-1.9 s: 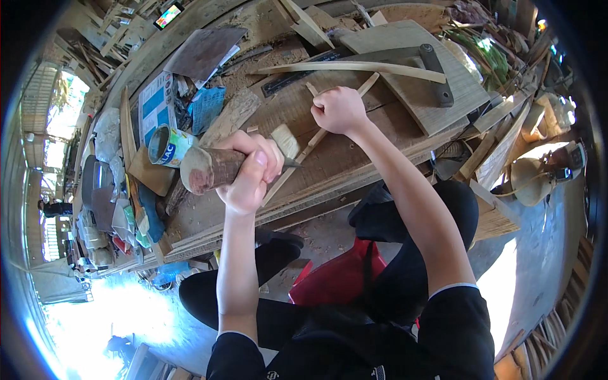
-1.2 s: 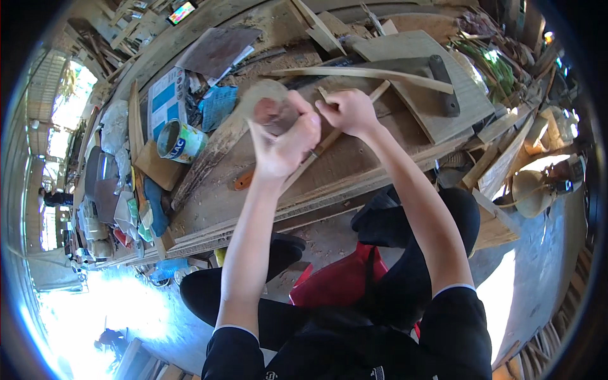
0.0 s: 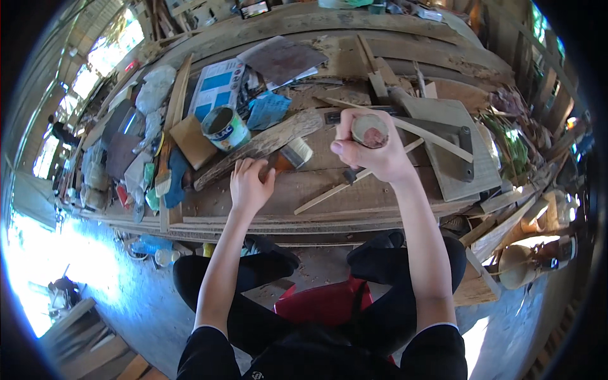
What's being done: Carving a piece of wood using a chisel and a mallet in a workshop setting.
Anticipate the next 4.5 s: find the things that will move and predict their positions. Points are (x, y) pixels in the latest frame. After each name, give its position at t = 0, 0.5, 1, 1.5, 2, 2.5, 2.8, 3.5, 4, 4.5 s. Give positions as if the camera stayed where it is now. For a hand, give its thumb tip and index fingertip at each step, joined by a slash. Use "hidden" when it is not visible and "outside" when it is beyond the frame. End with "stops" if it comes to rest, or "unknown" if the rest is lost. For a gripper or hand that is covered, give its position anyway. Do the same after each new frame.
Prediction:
wood-handled chisel: (362, 152) (363, 145) (356, 149) (350, 148) (356, 145) (394, 148) (396, 147) (379, 148) stops
rough wooden club mallet: (266, 144) (265, 145) (275, 84) (219, 83) (286, 119) (327, 155) (314, 165) stops
left hand: (270, 170)/(264, 166) (238, 172)/(229, 151) (250, 161)/(231, 139) (242, 146)/(208, 78) (270, 177)/(244, 145) (307, 190)/(298, 168) (320, 203)/(316, 195) (321, 207)/(326, 199) stops
right hand: (335, 151)/(353, 147) (341, 132)/(357, 134) (324, 128)/(340, 128) (309, 128)/(328, 133) (329, 123)/(342, 121) (421, 106)/(422, 118) (440, 110)/(438, 121) (398, 106)/(403, 118) (391, 109)/(396, 115) (393, 109)/(398, 117)

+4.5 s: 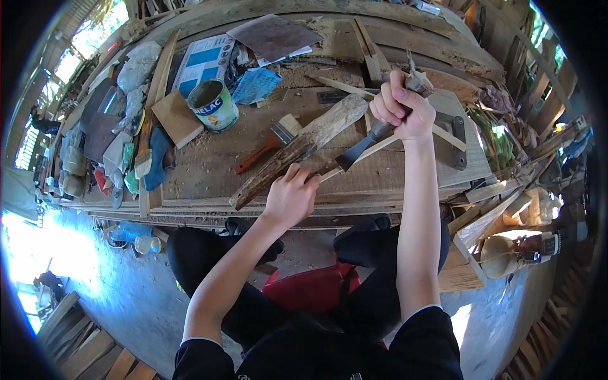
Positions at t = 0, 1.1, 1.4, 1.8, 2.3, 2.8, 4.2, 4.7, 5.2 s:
wood-handled chisel: (382, 129) (346, 133) (345, 127) (343, 129) (339, 130) (331, 122) (287, 197) (274, 192) (269, 191)
rough wooden club mallet: (304, 144) (270, 74) (203, 54) (216, 81) (252, 135) (291, 148) (313, 134) stops
left hand: (312, 190)/(316, 179) (253, 139)/(239, 130) (229, 134)/(224, 94) (242, 158)/(214, 93) (247, 181)/(235, 166) (305, 150)/(288, 140) (221, 221)/(243, 215) (212, 204)/(232, 201) unknown
right hand: (401, 90)/(404, 98) (314, 125)/(329, 125) (312, 123)/(323, 122) (311, 122)/(324, 124) (303, 126)/(317, 124) (306, 133)/(318, 130) (360, 134)/(364, 131) (357, 145)/(359, 141) (338, 173)/(340, 164)

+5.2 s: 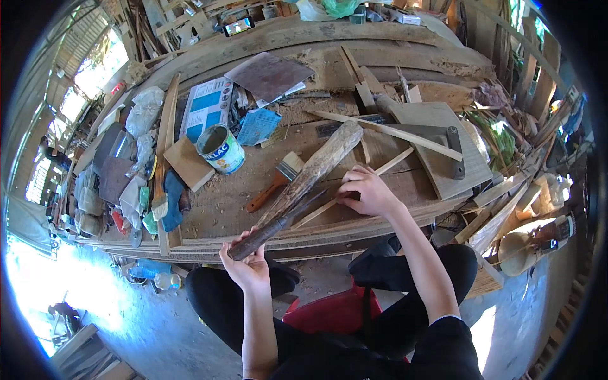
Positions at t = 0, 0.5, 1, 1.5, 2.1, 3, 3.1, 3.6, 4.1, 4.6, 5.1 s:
wood-handled chisel: (280, 226) (276, 226) (275, 226) (275, 226) (272, 229) (325, 187) (337, 184) (361, 169) (369, 165) (356, 155) (346, 156)
rough wooden club mallet: (317, 169) (317, 169) (317, 169) (317, 169) (317, 169) (317, 169) (317, 169) (317, 169) (317, 169) (314, 162) (241, 75)
right hand: (343, 202)/(344, 193) (342, 201)/(345, 195) (342, 201)/(346, 195) (343, 203)/(346, 196) (340, 199)/(344, 195) (354, 192)/(352, 186) (354, 192)/(352, 187) (356, 190)/(349, 186) (358, 192)/(348, 168) (340, 167)/(344, 160) (332, 168)/(336, 160)

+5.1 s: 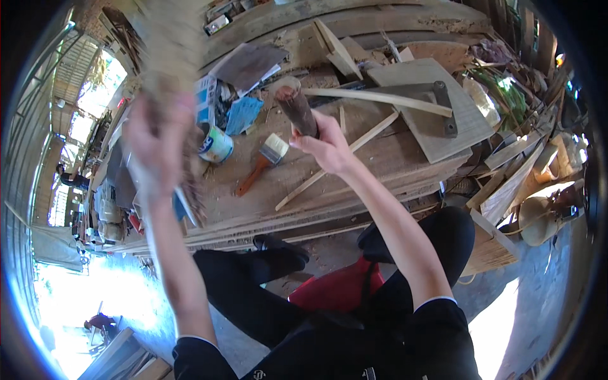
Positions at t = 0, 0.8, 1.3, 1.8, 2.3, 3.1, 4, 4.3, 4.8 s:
wood-handled chisel: (308, 128) (300, 124) (298, 126) (313, 122) (356, 123) (370, 116) (338, 98) hidden hidden
rough wooden club mallet: (173, 85) (217, 130) (126, 158) (270, 146) (286, 171) stops
thin notched wood strip: (333, 166) (333, 166) (333, 166) (333, 166) (338, 162) (334, 167) (291, 172) (292, 165) (289, 179)
left hand: (188, 97)/(177, 100) (221, 157)/(208, 127) (133, 141)/(144, 101) (280, 164)/(259, 153) (311, 184)/(304, 177) (322, 179)/(322, 175) (282, 214)/(283, 208) (270, 213)/(271, 212) (276, 229)/(283, 227)
right hand: (295, 143)/(299, 134) (288, 144)/(291, 135) (286, 140)/(288, 131) (300, 137)/(304, 127) (353, 111)/(356, 107) (377, 96)/(379, 91) (346, 109)/(349, 94) (275, 136)/(274, 116) (239, 162)/(245, 157)

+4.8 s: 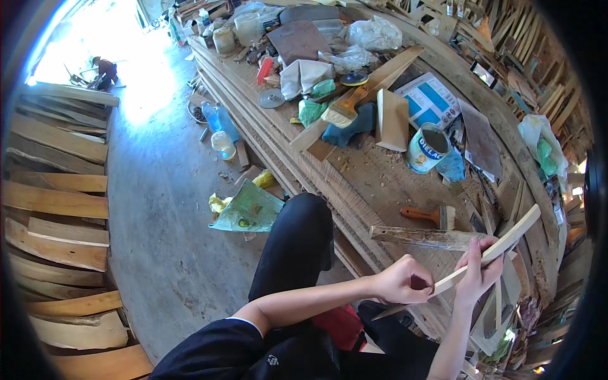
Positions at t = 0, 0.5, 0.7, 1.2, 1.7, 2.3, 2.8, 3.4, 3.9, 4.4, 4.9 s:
thin notched wood strip: (460, 275) (474, 303) (480, 296) (482, 290) (482, 286) (477, 281) (481, 289) (477, 277) (456, 293) (467, 283) (467, 283)
dark brown sandpaper sheet: (298, 42) (298, 42) (298, 42) (298, 42) (298, 42) (298, 42) (300, 43) (326, 73) (361, 202) (372, 210) (387, 219)
long wooden boards: (366, 90) (366, 90) (372, 82) (389, 63) (393, 89) (371, 100) stops
dark blue cloth: (350, 126) (350, 126) (350, 126) (388, 74) (406, 115) stops
left hand: (429, 292)/(427, 293) (354, 154)/(334, 122) (335, 151)/(315, 130) (370, 82)/(361, 75) (382, 144)/(379, 117) (300, 89)/(297, 91) (298, 57)/(289, 58) (310, 95)/(305, 97) (334, 228)/(336, 214) (350, 245)/(349, 239) (367, 257)/(365, 265)
right hand: (477, 243)/(481, 246) (498, 279)/(499, 283) (497, 274)/(499, 279) (488, 272)/(489, 277) (484, 270)/(487, 274) (482, 261)/(488, 256) (481, 271)/(490, 269) (481, 256)/(499, 243) (470, 265)/(489, 251) (422, 270)/(426, 267) (402, 264)/(410, 277)

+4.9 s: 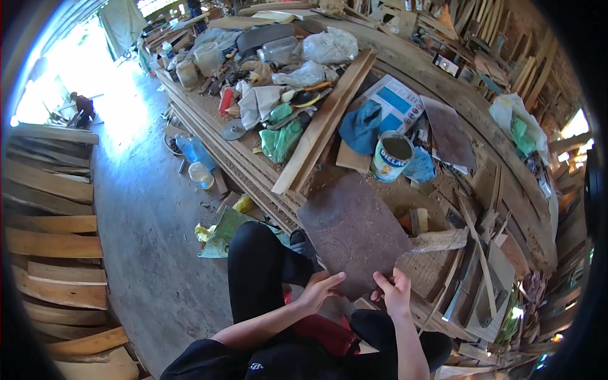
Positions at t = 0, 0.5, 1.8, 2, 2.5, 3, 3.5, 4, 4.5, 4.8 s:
wood-handled chisel: (465, 278) (465, 278) (465, 278) (465, 278) (465, 278) (465, 278) (465, 278) (460, 279) (494, 278) (486, 271)
rough wooden club mallet: (427, 242) (427, 242) (427, 242) (427, 242) (427, 242) (408, 235) (424, 202) (441, 216) stops
dark brown sandpaper sheet: (353, 234) (353, 237) (354, 260) (358, 261) (364, 259) (303, 228) (363, 244) (394, 248) stops
left hand: (341, 270)/(342, 278) (343, 277)/(342, 287) (326, 289)/(327, 283) (329, 291)/(330, 283) (294, 250)/(312, 245) (241, 242)/(257, 234) (326, 259)/(330, 255) (360, 261)/(360, 271) (365, 298)/(365, 298) (388, 277)/(388, 275)
right hand: (376, 273)/(387, 284) (364, 285)/(375, 271) (341, 303)/(349, 300) (345, 306)/(348, 298) (358, 301)/(360, 290) (412, 243)/(421, 221) (427, 211)/(436, 196) (460, 266)/(467, 266) (501, 261)/(496, 255) (478, 240)/(478, 248)

